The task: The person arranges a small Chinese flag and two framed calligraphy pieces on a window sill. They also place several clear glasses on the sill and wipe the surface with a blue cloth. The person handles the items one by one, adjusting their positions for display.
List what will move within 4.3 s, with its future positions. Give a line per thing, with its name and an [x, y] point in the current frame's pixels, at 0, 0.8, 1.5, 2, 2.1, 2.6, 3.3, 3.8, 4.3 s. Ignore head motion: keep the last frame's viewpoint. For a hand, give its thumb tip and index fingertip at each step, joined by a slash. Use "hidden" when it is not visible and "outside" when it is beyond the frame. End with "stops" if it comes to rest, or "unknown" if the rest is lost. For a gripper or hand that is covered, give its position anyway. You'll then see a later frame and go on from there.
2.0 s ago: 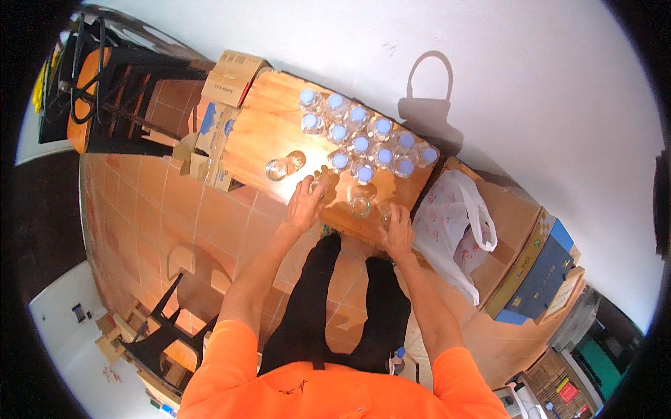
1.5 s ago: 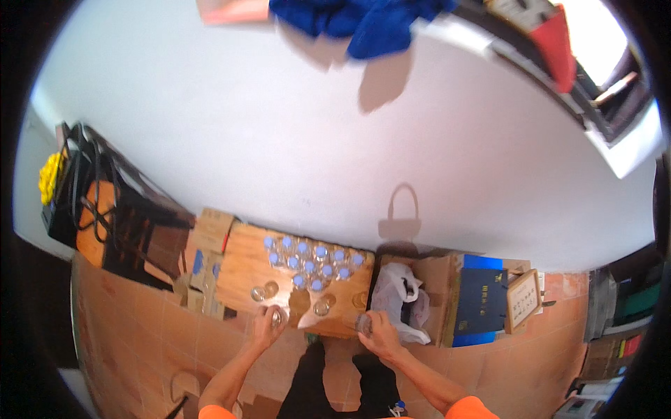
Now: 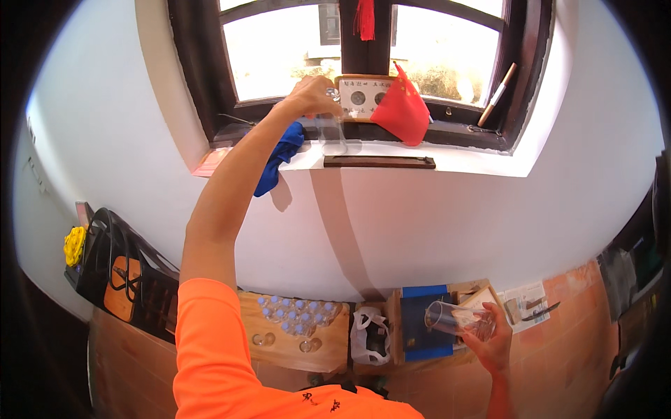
clear drinking glass: [331, 124] [259, 192] [273, 328] [270, 332] [270, 329] [266, 334] [268, 334] [280, 344] [287, 351]
clear drinking glass: [458, 319] [397, 278] [326, 248] [303, 288] [303, 293] [295, 302] [301, 310] [313, 317] [317, 322]
small Chinese flag: [403, 110] [403, 110] [403, 110] [403, 110] [403, 110] [403, 110] [403, 110] [420, 119] [430, 136]
left hand: [341, 115]/[332, 94] [215, 181]/[238, 171] [261, 301]/[285, 295] [271, 302]/[298, 295] [271, 306]/[297, 305] [265, 319]/[292, 320] [267, 321]/[292, 321] [282, 322]/[305, 322] [288, 329]/[312, 328]
right hand: [465, 335]/[484, 306] [425, 287]/[427, 252] [351, 260]/[362, 237] [319, 313]/[331, 286] [318, 316]/[330, 288] [316, 319]/[318, 293] [428, 166]/[429, 155] [439, 113]/[444, 95] [433, 115]/[431, 111]

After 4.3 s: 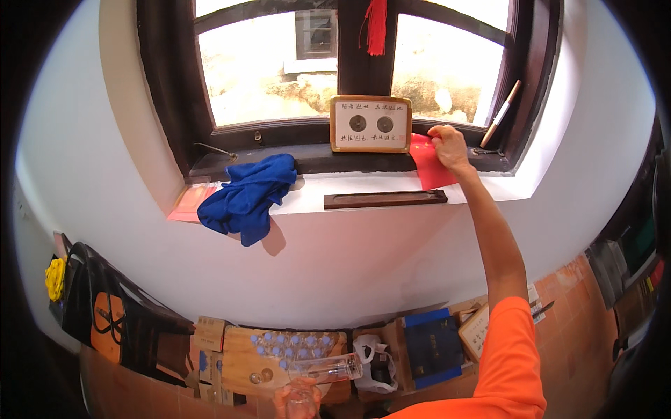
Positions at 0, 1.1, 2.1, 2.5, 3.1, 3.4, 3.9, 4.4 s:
clear drinking glass: [300, 404] [309, 407] [309, 404] [314, 400] outside outside outside [266, 406]
clear drinking glass: [326, 370] [331, 372] [330, 370] [339, 367] [367, 374] [363, 400] [351, 405] [348, 387]
left hand: [296, 380]/[319, 375] [302, 384]/[324, 378] [303, 384]/[324, 379] [310, 381]/[331, 376] [323, 401]/[346, 395] [330, 415]/[354, 409] [273, 418]/[296, 411] [256, 402]/[250, 397]
right hand: [432, 137]/[429, 132] [445, 130]/[443, 126] [429, 141]/[422, 141] [480, 145]/[477, 140] [386, 376]/[370, 355] [380, 409]/[361, 389] [355, 410]/[350, 396] [347, 388]/[353, 390]

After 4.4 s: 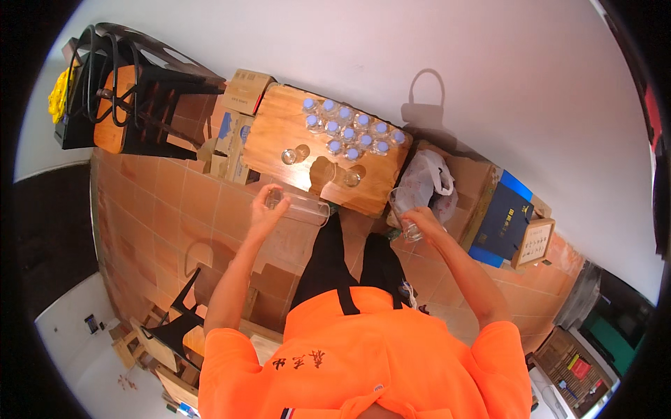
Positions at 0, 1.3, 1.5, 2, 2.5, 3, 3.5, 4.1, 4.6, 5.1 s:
clear drinking glass: [299, 207] [318, 174] stops
clear drinking glass: [406, 215] [385, 184] [385, 184] [382, 177] stops
left hand: [287, 199]/[282, 189] [324, 181]/[324, 170] [325, 182]/[323, 166] [323, 188]/[319, 161] [370, 152]/[376, 134] unknown
right hand: [403, 214]/[406, 219] [378, 173]/[385, 175] [377, 172]/[386, 172] [396, 175]/[405, 171] [556, 173]/[556, 165] unknown

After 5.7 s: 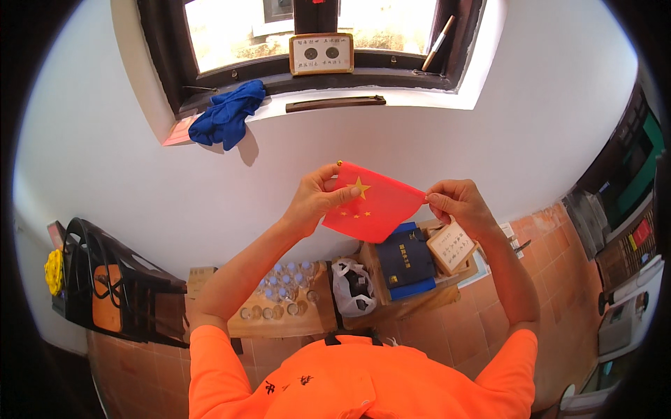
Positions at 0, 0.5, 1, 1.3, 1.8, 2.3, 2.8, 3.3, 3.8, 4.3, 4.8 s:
small Chinese flag: [372, 202] [363, 192] [370, 186] [364, 180] [357, 125] [330, 59] [326, 33] [328, 8] [326, 14] stops
left hand: [357, 183]/[359, 174] [339, 171]/[345, 170] [343, 158]/[348, 165] [338, 153]/[344, 157] [335, 164]/[335, 158] [299, 81]/[297, 82] [287, 44]/[286, 43] [284, 12]/[285, 10] [285, 17]/[286, 16] [289, 24]/[277, 23] [298, 29]/[289, 23]
right hand: [429, 196]/[426, 204] [423, 183]/[420, 189] [422, 175]/[420, 180] [422, 167]/[421, 170] [423, 96]/[421, 105] [395, 51]/[394, 58] [380, 45]/[380, 50] [370, 33]/[371, 35] [367, 38]/[367, 40] [367, 42]/[368, 44] [365, 44]/[367, 47]

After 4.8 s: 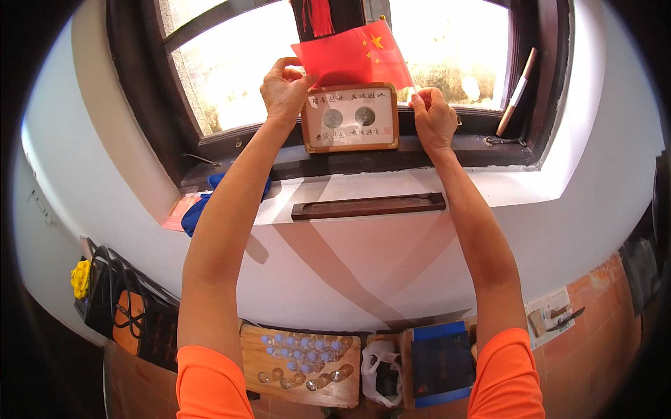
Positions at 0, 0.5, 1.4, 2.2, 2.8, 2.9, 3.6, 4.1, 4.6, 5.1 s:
small Chinese flag: [352, 58] [354, 57] [359, 59] [353, 58] [352, 61] [351, 61] [354, 61] [359, 60] [362, 60] [368, 57]
left hand: [317, 75]/[305, 67] [311, 75]/[305, 76] [319, 78]/[313, 81] [309, 79]/[306, 83] [303, 82]/[302, 89] [304, 82]/[303, 90] [311, 90]/[301, 87] [318, 90]/[300, 75] [326, 87]/[303, 71] [327, 74]/[314, 68]
right hand: [416, 95]/[419, 98] [422, 98]/[424, 100] [422, 99]/[428, 103] [415, 107]/[421, 112] [415, 107]/[421, 111] [413, 107]/[419, 111] [418, 112]/[420, 116] [418, 113]/[421, 116] [418, 121]/[419, 123] [407, 126]/[413, 130]

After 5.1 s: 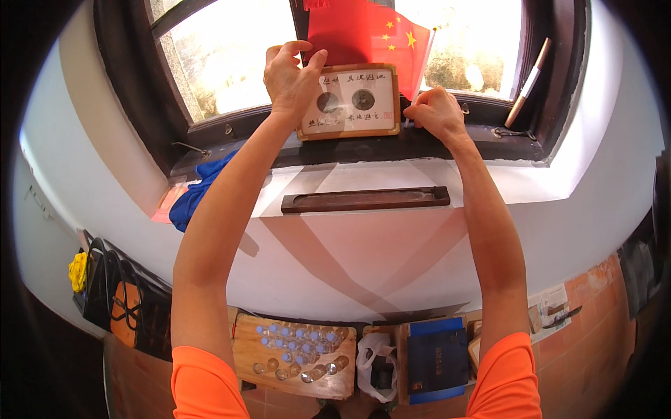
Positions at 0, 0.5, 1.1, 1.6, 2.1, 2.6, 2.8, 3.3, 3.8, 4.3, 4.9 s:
left hand: [323, 55]/[309, 48] [318, 58]/[298, 61] [321, 54]/[298, 60] [315, 52]/[297, 46] [313, 54]/[306, 52] [304, 64]/[299, 67] [298, 66]/[294, 70] [299, 67]/[296, 66] [300, 66]/[296, 67] [297, 67]/[291, 70] [301, 67]/[294, 64]
right hand: [410, 112]/[416, 117] [408, 115]/[411, 113] [408, 113]/[415, 114] [407, 112]/[413, 114] [409, 114]/[413, 115] [410, 114]/[415, 116] [409, 112]/[413, 118] [408, 113]/[410, 122] [408, 81]/[404, 87] [408, 87]/[408, 101] [410, 88]/[408, 97]

